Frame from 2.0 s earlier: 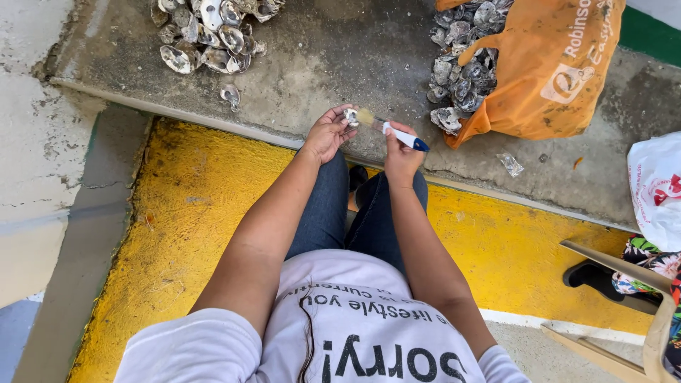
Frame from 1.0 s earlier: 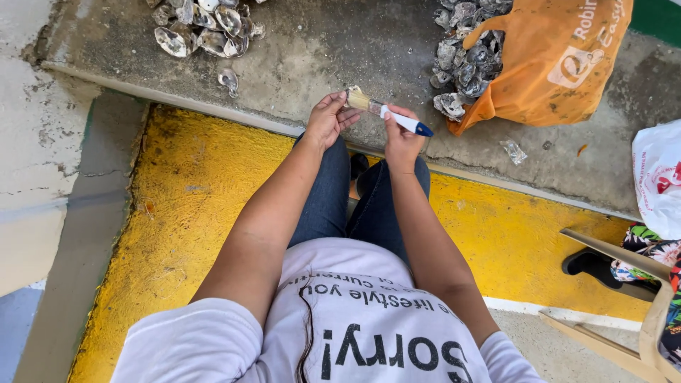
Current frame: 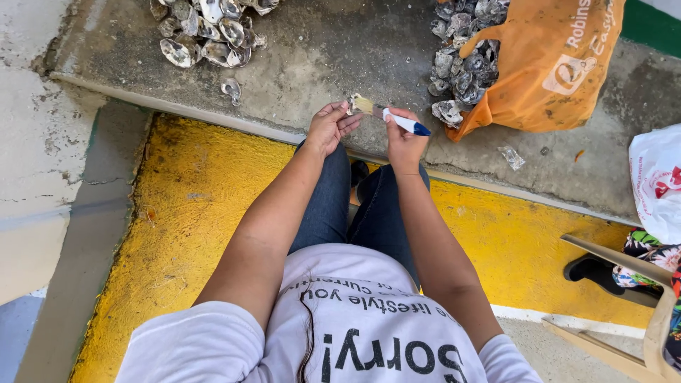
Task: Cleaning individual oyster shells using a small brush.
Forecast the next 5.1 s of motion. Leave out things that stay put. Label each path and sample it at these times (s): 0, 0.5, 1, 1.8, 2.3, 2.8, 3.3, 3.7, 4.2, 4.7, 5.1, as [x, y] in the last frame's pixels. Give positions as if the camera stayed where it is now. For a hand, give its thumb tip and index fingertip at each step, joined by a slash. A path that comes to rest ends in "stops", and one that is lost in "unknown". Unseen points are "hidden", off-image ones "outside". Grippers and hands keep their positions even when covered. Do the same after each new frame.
small brush with white and blue handle: [390, 117] [386, 124] [386, 117] [394, 121] [384, 123] [376, 128] [390, 126] [378, 122] [389, 113] [381, 121] [390, 118]
left hand: [343, 102]/[346, 104] [341, 106]/[343, 105] [343, 108]/[350, 104] [343, 106]/[350, 105] [346, 110]/[348, 104] [344, 109]/[348, 104] [352, 116]/[354, 106] [354, 123]/[346, 99] [355, 123]/[348, 102] [355, 124]/[348, 102] [349, 112]/[354, 106]
right hand: [387, 118]/[390, 112] [379, 123]/[381, 117] [383, 118]/[385, 111] [387, 123]/[391, 116] [378, 125]/[381, 118] [373, 130]/[374, 122] [385, 125]/[387, 119] [374, 123]/[376, 115] [379, 116]/[381, 108] [378, 121]/[380, 114] [387, 118]/[390, 112]

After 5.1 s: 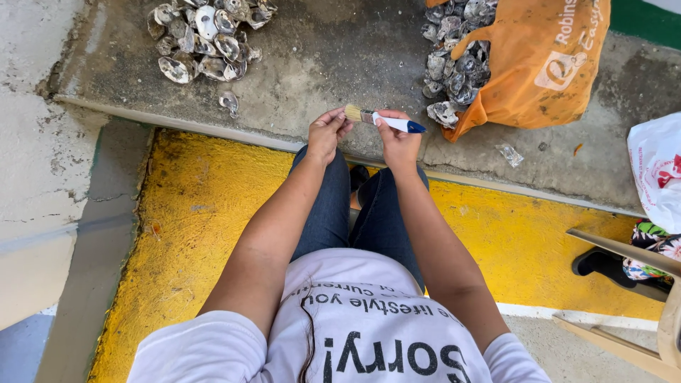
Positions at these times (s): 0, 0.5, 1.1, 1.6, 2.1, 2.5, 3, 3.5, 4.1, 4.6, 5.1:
small brush with white and blue handle: [383, 120] [394, 120] [386, 122] [378, 121] [378, 119] [385, 120] [401, 129] [397, 127] [386, 131] [387, 137] [402, 114]
small white and dark oyster shell: [346, 116] [348, 112] [346, 110] [345, 112] [343, 111] [345, 112] [206, 20] [203, 8] stops
round gray-beige oyster shell with dark interior: hidden hidden hidden hidden hidden hidden hidden hidden hidden [394, 53] [351, 102]
left hand: [343, 116]/[347, 110] [337, 111]/[344, 111] [335, 108]/[341, 111] [338, 112]/[341, 107] [334, 110]/[340, 104] [336, 111]/[341, 111] [214, 17]/[212, 10] [286, 1]/outside [425, 52]/[430, 47] [391, 60]/[393, 48] [355, 109]/[355, 95]
right hand: [380, 120]/[383, 114] [385, 120]/[389, 112] [379, 124]/[381, 116] [371, 123]/[373, 115] [375, 121]/[378, 113] [377, 121]/[380, 114] [394, 129]/[398, 123] [391, 127]/[394, 122] [378, 128]/[381, 125] [383, 135]/[385, 131] [402, 114]/[408, 106]

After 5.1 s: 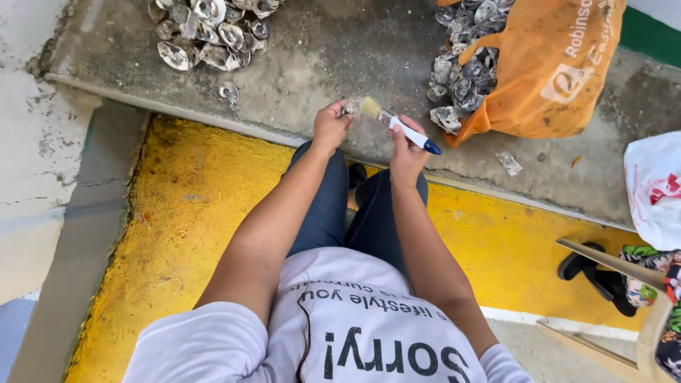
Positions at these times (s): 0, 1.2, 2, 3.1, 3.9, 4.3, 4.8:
small brush with white and blue handle: [399, 126] [397, 128] [383, 128] [391, 133] [378, 130] [386, 132] [380, 129]
left hand: [353, 114]/[354, 100] [351, 122]/[353, 108] [350, 120]/[354, 112] [348, 126]/[352, 110] stops
right hand: [399, 126]/[405, 118] [394, 128]/[399, 120] [380, 128]/[385, 119] [387, 130]/[390, 123] [370, 133]/[373, 123] [377, 134]/[380, 124] [376, 130]/[379, 121]

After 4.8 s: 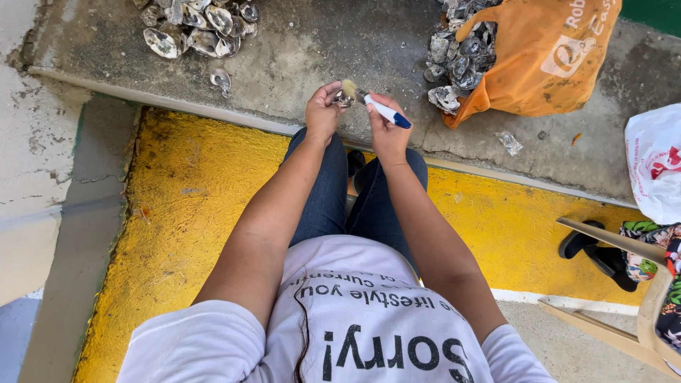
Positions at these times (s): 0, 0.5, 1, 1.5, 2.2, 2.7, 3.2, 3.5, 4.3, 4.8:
right hand: [371, 106]/[374, 96] [363, 116]/[363, 106] [372, 109]/[374, 101] [373, 102]/[375, 94] [374, 104]/[378, 94] [361, 110]/[362, 101] [380, 102]/[383, 95] [374, 102]/[379, 93] [372, 100]/[375, 92] [379, 105]/[383, 97]

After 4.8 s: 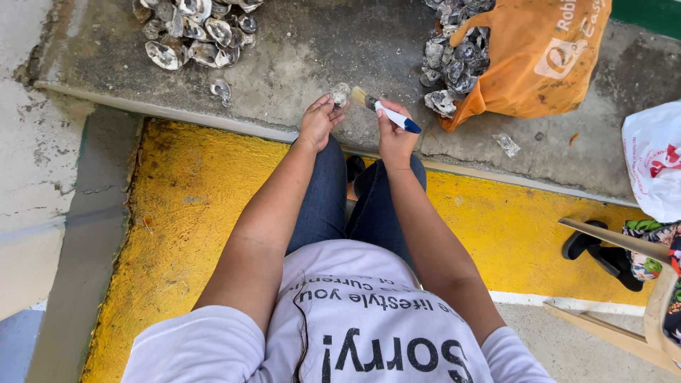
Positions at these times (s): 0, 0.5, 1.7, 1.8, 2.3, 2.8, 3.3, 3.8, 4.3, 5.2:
small brush with white and blue handle: [385, 111] [376, 109] [373, 115] [370, 120] [372, 108] [392, 125] [394, 128] [389, 125] [388, 129] [432, 133]
round gray-beige oyster shell with dark interior: [339, 95] [343, 98] [333, 102] [330, 107] [329, 108] [313, 87] [260, 55] [203, 21] stops
left hand: [331, 101]/[331, 94] [337, 104]/[342, 95] [326, 101]/[336, 87] [315, 96]/[331, 88] [319, 100]/[335, 88] [319, 89]/[321, 81] [215, 3]/outside [373, 35]/[377, 39] [427, 77]/[438, 58] [373, 85]/[379, 83]
right hand: [377, 111]/[380, 104] [371, 109]/[373, 100] [370, 116]/[372, 108] [364, 122]/[364, 112] [365, 110]/[366, 101] [386, 125]/[389, 116] [389, 128]/[392, 121] [384, 125]/[387, 119] [381, 125]/[384, 118] [427, 130]/[431, 125]

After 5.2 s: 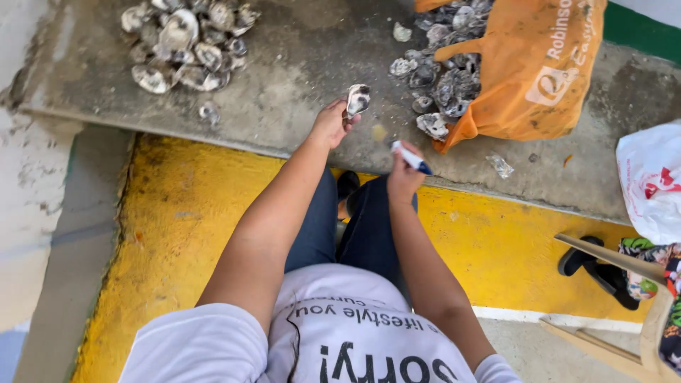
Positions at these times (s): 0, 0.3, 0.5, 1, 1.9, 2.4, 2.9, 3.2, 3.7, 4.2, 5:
small brush with white and blue handle: [402, 151] [403, 142] [403, 148] [377, 155] [358, 158] [375, 152] [381, 152] [377, 152] [374, 150] [377, 149] [390, 151]
elongated white oyster shell with black patch: [358, 100] [347, 121] [344, 128] [342, 132] [342, 127] [346, 125] [347, 129] stops
left hand: [346, 102]/[352, 100] [333, 120]/[340, 122] [330, 126]/[337, 130] [330, 125]/[340, 126] [330, 122]/[337, 126] [335, 118]/[343, 124] [334, 121]/[346, 125] [335, 122]/[345, 126] [336, 126]/[344, 123] [343, 144]/[343, 119] [343, 145]/[344, 119]
right hand: [397, 149]/[402, 144] [403, 145]/[409, 137] [398, 149]/[406, 140] [373, 157]/[374, 150] [359, 161]/[360, 153] [370, 156]/[372, 148] [377, 153]/[378, 145] [372, 155]/[374, 147] [370, 153]/[373, 144] [377, 152]/[378, 143] [386, 155]/[387, 147]

